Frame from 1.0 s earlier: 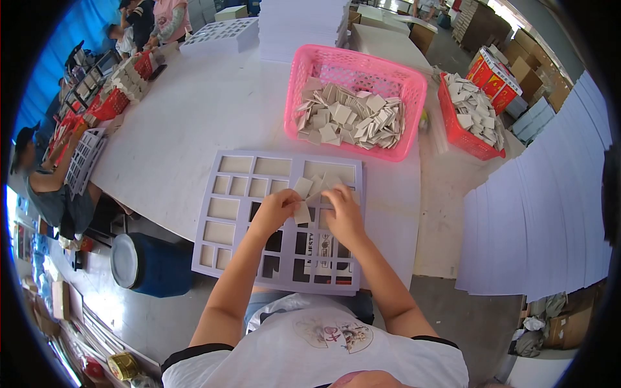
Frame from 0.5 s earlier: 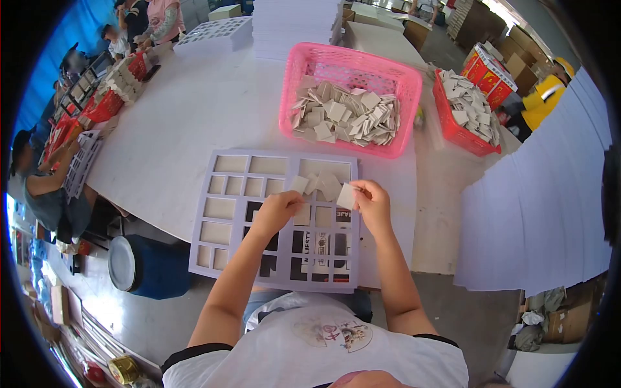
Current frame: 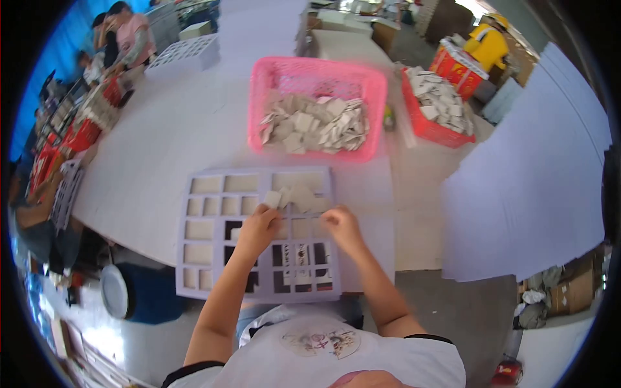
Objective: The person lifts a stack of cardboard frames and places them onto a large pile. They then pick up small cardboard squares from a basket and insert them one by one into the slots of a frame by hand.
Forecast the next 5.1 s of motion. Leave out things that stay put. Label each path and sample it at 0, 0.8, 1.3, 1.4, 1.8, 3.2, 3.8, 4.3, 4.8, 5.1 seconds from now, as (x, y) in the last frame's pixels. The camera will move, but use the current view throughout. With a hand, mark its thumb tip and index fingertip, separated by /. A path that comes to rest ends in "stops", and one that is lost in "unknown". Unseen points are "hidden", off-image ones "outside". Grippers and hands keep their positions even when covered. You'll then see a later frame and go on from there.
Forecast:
small grey cardboard square: hidden (309, 200) (311, 216) (305, 237) (301, 255) stops
small grey cardboard square: (273, 199) (271, 197) (269, 201) (265, 204) (276, 241) (283, 255) stops
small grey cardboard square: hidden hidden (282, 197) (282, 197) (282, 197) (282, 197) (284, 197) (274, 204) (276, 267) (280, 277)
small grey cardboard square: hidden hidden hidden (302, 201) (302, 201) (302, 201) (313, 203) (321, 210) (320, 252) (320, 253)
left hand: (277, 223)/(276, 218) (269, 199)/(265, 187) (270, 200)/(264, 189) (265, 204)/(262, 191) (272, 237)/(273, 232) (291, 251)/(287, 235) (288, 213)/(284, 196) (275, 203)/(272, 198) (271, 261)/(271, 257) (276, 270)/(276, 266)
right hand: (324, 221)/(323, 216) (317, 205)/(317, 196) (317, 213)/(314, 209) (312, 230)/(309, 227) (305, 247)/(304, 244) (304, 246)/(303, 243) (318, 215)/(319, 201) (330, 210)/(329, 204) (326, 245)/(324, 242) (324, 246)/(322, 243)

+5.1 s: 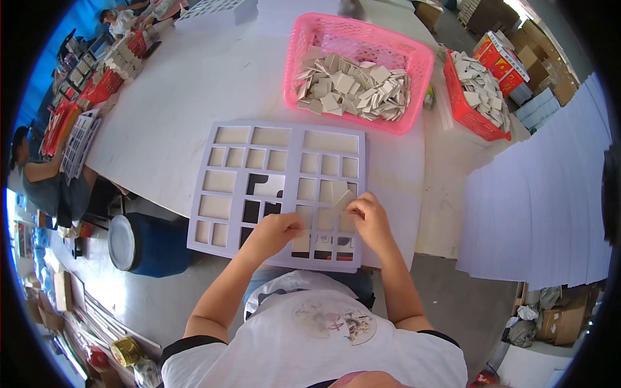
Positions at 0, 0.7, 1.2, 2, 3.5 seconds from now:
small grey cardboard square: (343, 200) (355, 185) (347, 247) stops
small grey cardboard square: (339, 189) (339, 189) (347, 172) (336, 258) (341, 284)
left hand: (298, 232)/(298, 229) (306, 233)/(306, 226) (335, 177)/(336, 163) (325, 239)/(325, 232) (325, 251)/(327, 248)
right hand: (351, 214)/(350, 210) (365, 187)/(365, 183) (354, 242)/(354, 237) (347, 234)/(349, 217) (348, 246)/(349, 220)

